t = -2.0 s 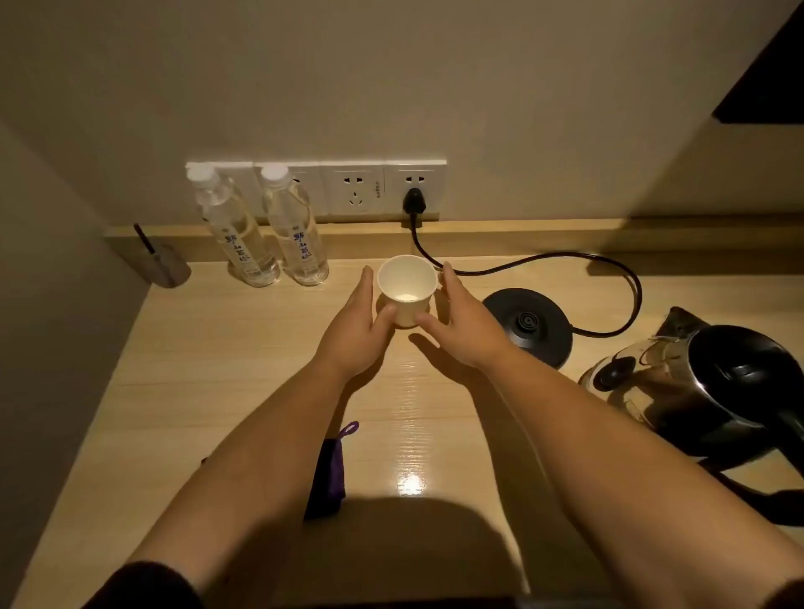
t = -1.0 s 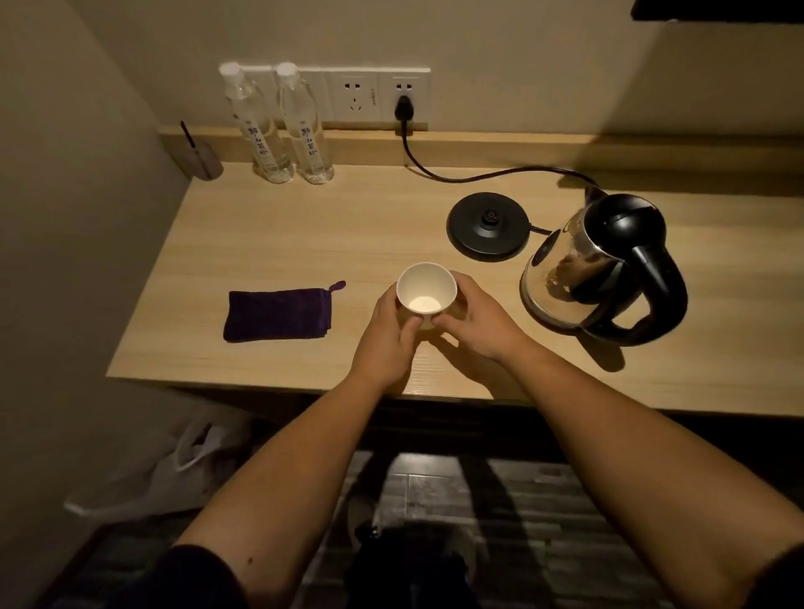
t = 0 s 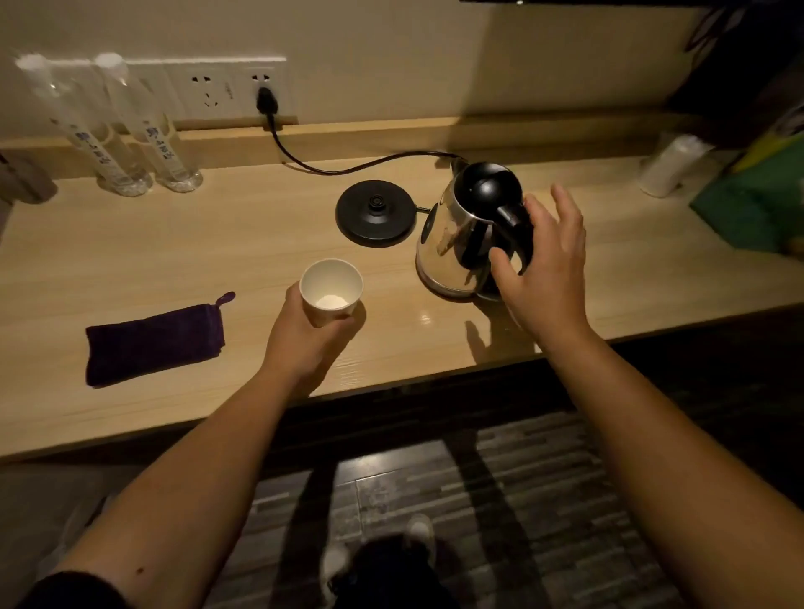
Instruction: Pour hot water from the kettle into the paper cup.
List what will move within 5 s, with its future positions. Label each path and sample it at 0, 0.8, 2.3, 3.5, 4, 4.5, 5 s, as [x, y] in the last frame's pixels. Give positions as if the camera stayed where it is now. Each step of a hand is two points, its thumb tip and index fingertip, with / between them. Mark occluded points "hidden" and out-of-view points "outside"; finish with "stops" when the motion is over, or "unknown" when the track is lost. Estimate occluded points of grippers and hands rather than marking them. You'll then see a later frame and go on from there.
steel electric kettle with black handle: [475, 235] [449, 226] [441, 249] [443, 244] [446, 241] [448, 242] [452, 280]
right hand: [494, 250]/[525, 199] [483, 228]/[507, 205] [372, 228]/[370, 193] [364, 224]/[360, 188] [365, 223]/[361, 185] [365, 224]/[359, 189] [481, 271]/[484, 234]

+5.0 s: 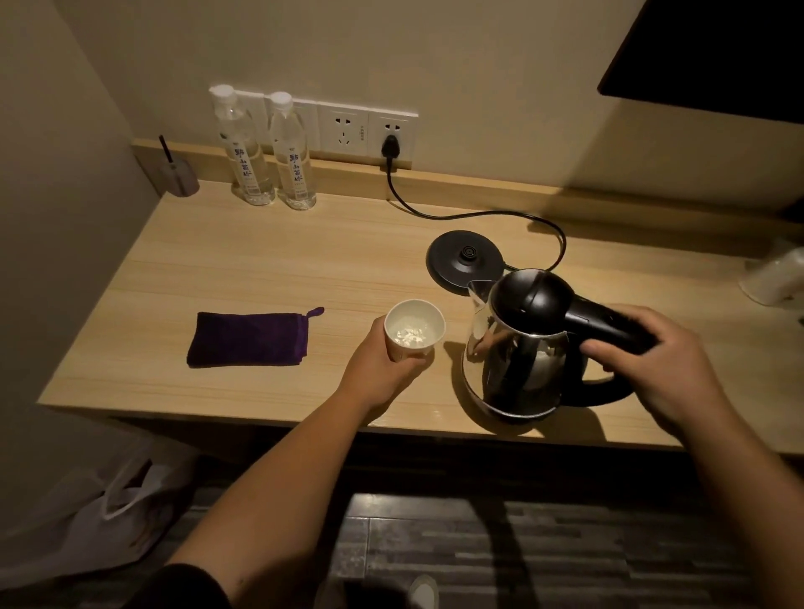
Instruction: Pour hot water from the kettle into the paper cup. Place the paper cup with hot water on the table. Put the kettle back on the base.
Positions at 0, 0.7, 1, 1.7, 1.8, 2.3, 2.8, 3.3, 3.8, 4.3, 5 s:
white paper cup: [413, 329] [413, 329] [413, 330] [409, 310] [401, 292] [360, 209] [361, 192] stops
steel electric kettle with black handle: [534, 345] [580, 327] [585, 329] [585, 329] [585, 329] [585, 329] [585, 329] [585, 329] [585, 329] [585, 329] [568, 330]
left hand: [429, 357]/[400, 316] [425, 359]/[400, 319] [426, 359]/[400, 317] [406, 335]/[391, 293] [396, 316]/[380, 275] [355, 230]/[347, 192] [357, 214]/[348, 181] [362, 213]/[347, 180] [393, 291]/[383, 266] [413, 329]/[395, 298] [419, 332]/[401, 299]
right hand: [581, 348]/[595, 314] [628, 347]/[655, 321] [624, 354]/[628, 323] [408, 341]/[415, 299] [402, 323]/[407, 282] [359, 232]/[369, 198] [359, 213]/[368, 178] [357, 216]/[369, 180] [415, 232]/[420, 209] [525, 299]/[523, 271] [623, 345]/[650, 338]

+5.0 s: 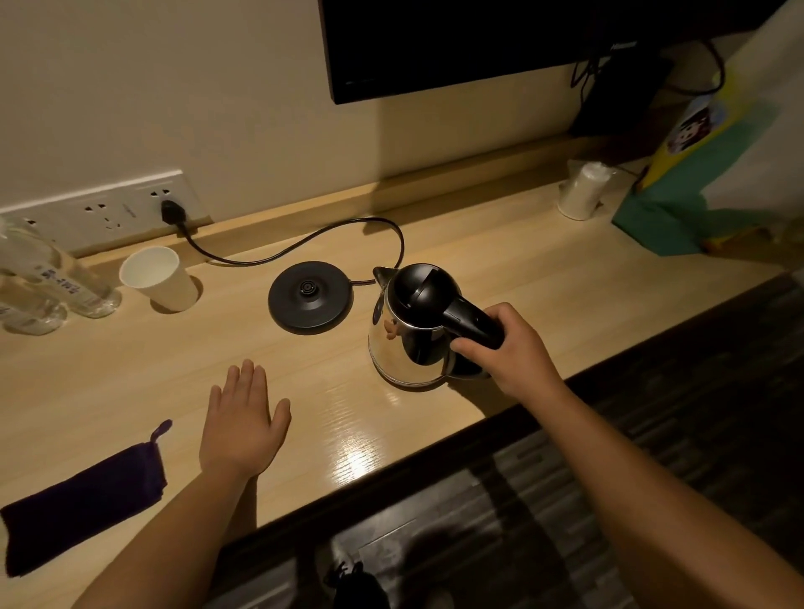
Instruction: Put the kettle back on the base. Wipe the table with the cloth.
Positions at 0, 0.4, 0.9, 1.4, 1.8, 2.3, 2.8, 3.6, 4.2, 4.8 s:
steel electric kettle with black handle: [423, 326] [393, 294] [313, 259] [314, 260] [315, 260] [315, 259] [320, 270] stops
purple cloth: [83, 505] [83, 505] [83, 505] [83, 505] [83, 505] [83, 505] [83, 505] [83, 505] [97, 498] [75, 560]
left hand: [283, 397]/[255, 367] [283, 395]/[256, 365] [283, 396]/[257, 364] [282, 396]/[255, 363] [281, 396]/[255, 364] [280, 396]/[254, 363] [235, 401]/[205, 373] outside outside outside
right hand: [451, 343]/[472, 324] [416, 313]/[433, 290] [313, 261]/[331, 243] [313, 260]/[331, 242] [315, 260]/[331, 242] [313, 261]/[330, 242] [284, 388]/[286, 332] outside/[17, 511] [15, 583]/[18, 510] [10, 572]/outside

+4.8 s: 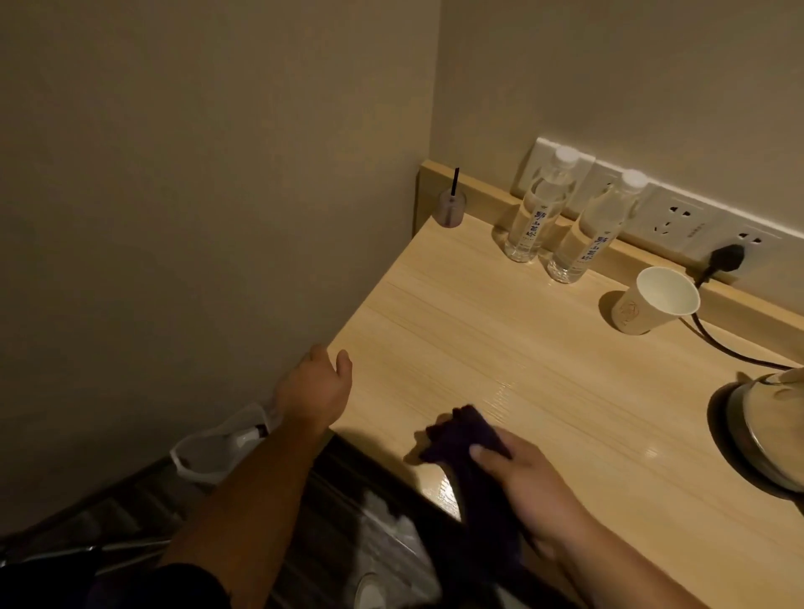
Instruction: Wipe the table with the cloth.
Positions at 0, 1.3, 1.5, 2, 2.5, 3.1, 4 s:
purple cloth: [477, 477] [402, 500] [483, 443] [481, 263] [493, 446] [583, 409] [569, 531]
right hand: [465, 454]/[449, 430] [390, 509]/[379, 466] [495, 414]/[473, 410] [460, 278]/[457, 247] [468, 475]/[462, 423] [608, 387]/[587, 375] [545, 569]/[543, 504]

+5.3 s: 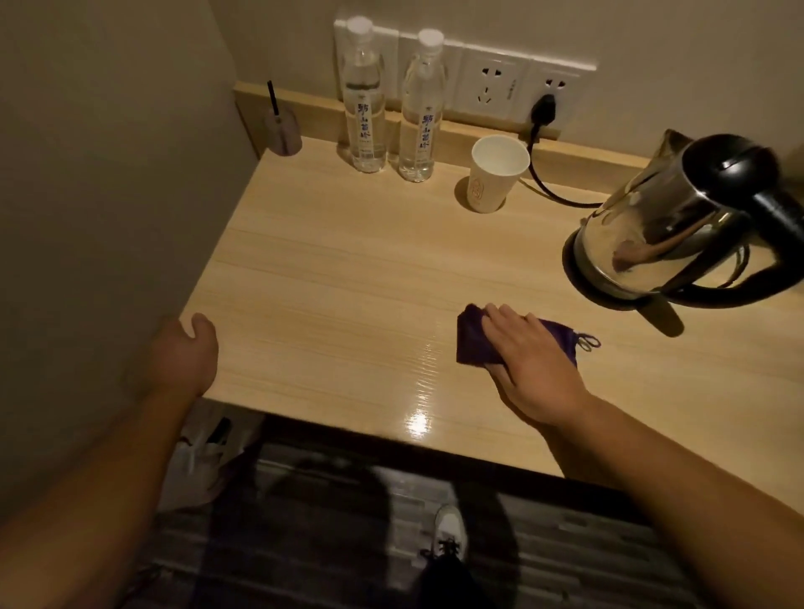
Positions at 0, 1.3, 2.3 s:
purple cloth: [515, 339] [436, 505] [350, 322]
left hand: [193, 314]/[168, 327] [394, 482]/[395, 389] [283, 356]/[302, 330]
right hand: [487, 363]/[483, 316] [416, 497]/[412, 450] [363, 360]/[380, 352]

